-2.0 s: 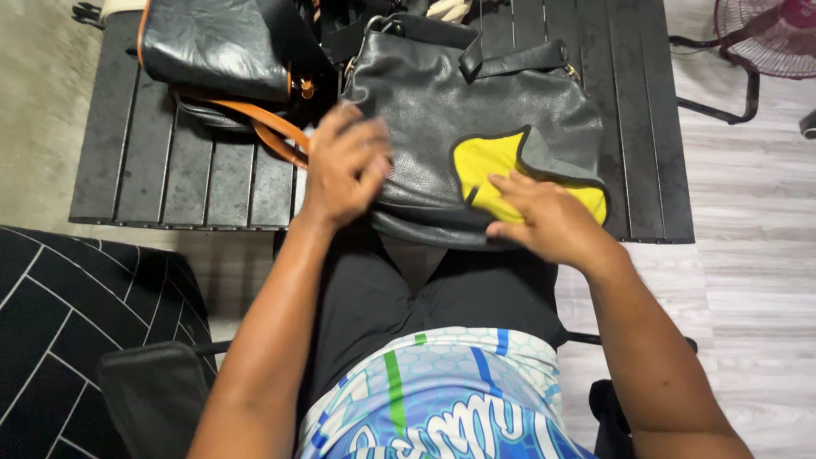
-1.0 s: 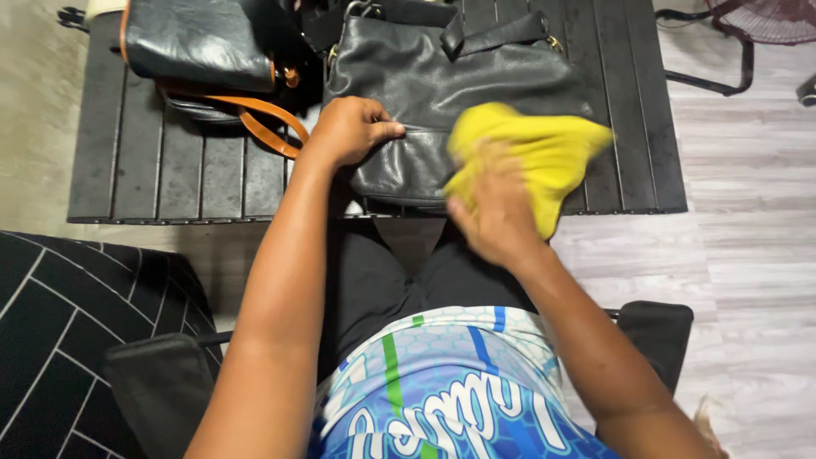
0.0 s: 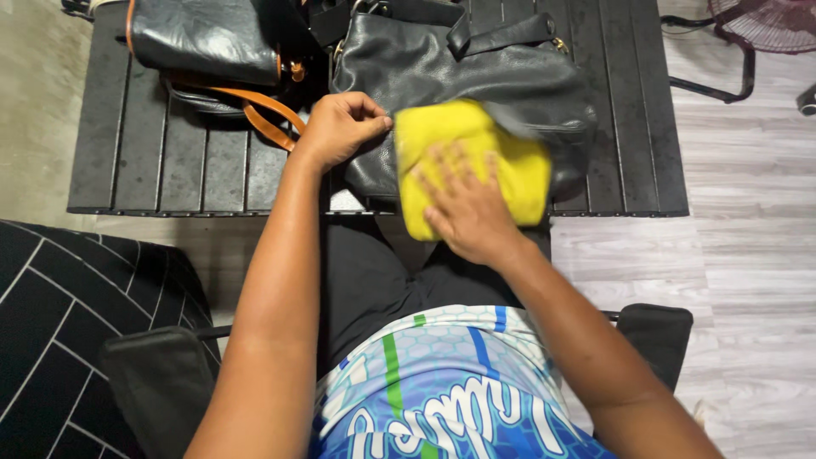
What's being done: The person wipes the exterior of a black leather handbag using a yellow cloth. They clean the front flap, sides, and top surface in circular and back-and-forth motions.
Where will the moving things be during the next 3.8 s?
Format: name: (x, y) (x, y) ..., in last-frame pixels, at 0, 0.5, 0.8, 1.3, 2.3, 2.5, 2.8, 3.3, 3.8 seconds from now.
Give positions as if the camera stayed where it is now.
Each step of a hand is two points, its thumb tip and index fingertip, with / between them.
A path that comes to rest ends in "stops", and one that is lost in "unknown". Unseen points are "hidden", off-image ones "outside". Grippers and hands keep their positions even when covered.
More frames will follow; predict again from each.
yellow and grey cloth: (472, 163) (467, 139) (446, 146) (423, 159) (566, 155) (494, 146) (429, 149) (403, 147) (412, 144)
black leather handbag: (459, 110) (460, 113) (461, 111) (463, 114) (458, 109) (458, 109) (460, 110) (452, 104) (442, 103)
left hand: (390, 122)/(383, 120) (382, 116)/(375, 112) (377, 110)/(365, 104) (366, 105)/(361, 91) (376, 99)/(372, 105) (374, 97)/(371, 105) (360, 90)/(353, 79) (420, 170)/(397, 122) (419, 178)/(416, 136)
right hand: (443, 199)/(445, 160) (407, 175)/(421, 131) (401, 177)/(410, 137) (372, 191)/(366, 153) (479, 163)/(507, 123) (461, 171)/(478, 127) (386, 197)/(388, 151) (541, 126)/(547, 106) (528, 124)/(528, 117)

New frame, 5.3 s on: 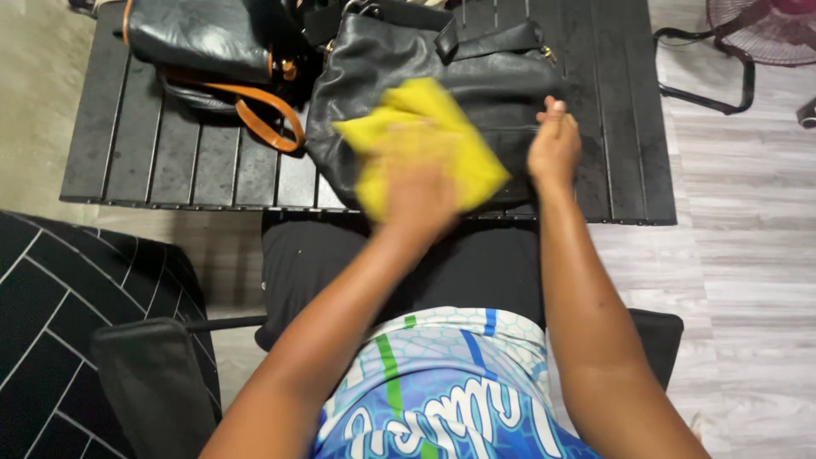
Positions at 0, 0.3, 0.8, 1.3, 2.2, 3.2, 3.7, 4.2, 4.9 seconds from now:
yellow and grey cloth: (421, 150) (481, 151) (498, 157) (506, 146) (391, 144) (374, 58) (421, 72) (380, 47) (365, 96)
black leather handbag: (439, 110) (434, 114) (436, 106) (437, 114) (433, 114) (443, 122) (446, 124) (446, 124) (436, 132)
left hand: (452, 180)/(449, 138) (490, 196)/(490, 153) (504, 204)/(512, 160) (519, 179)/(522, 131) (418, 169)/(394, 121) (414, 86)/(390, 33) (459, 107)/(432, 70) (422, 94)/(402, 42) (394, 159)/(388, 103)
right hand: (561, 101)/(548, 101) (563, 103)/(545, 107) (561, 108)/(546, 116) (593, 110)/(556, 94) (554, 115)/(553, 92) (494, 130)/(502, 90) (497, 134)/(501, 107) (495, 136)/(499, 104) (491, 145)/(490, 110)

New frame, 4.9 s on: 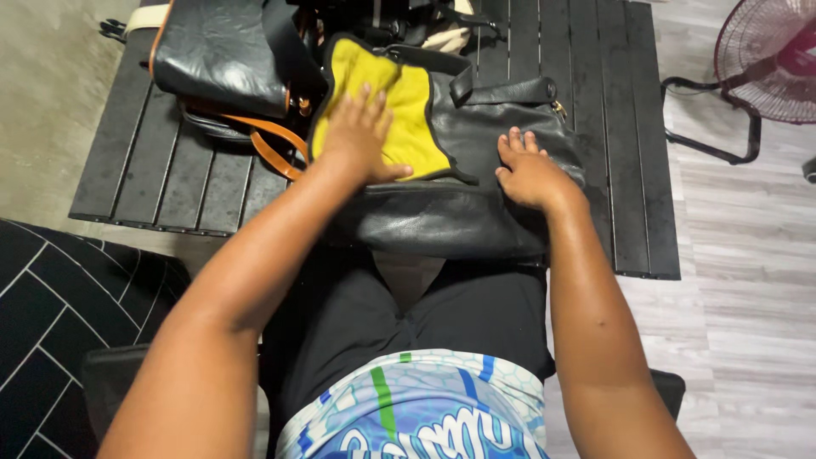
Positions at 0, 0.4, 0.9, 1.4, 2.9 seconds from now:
yellow and grey cloth: (383, 117) (425, 130) (436, 99) (521, 100) (508, 123)
black leather handbag: (449, 156) (466, 157) (465, 152) stops
left hand: (406, 180)/(404, 126) (382, 129)/(380, 103) (411, 173)/(397, 110) (411, 160)/(393, 108) (406, 164)/(392, 113)
right hand: (502, 173)/(504, 138) (395, 161)/(389, 117) (416, 123)/(422, 97) (473, 100)/(505, 98) (483, 129)/(498, 108)

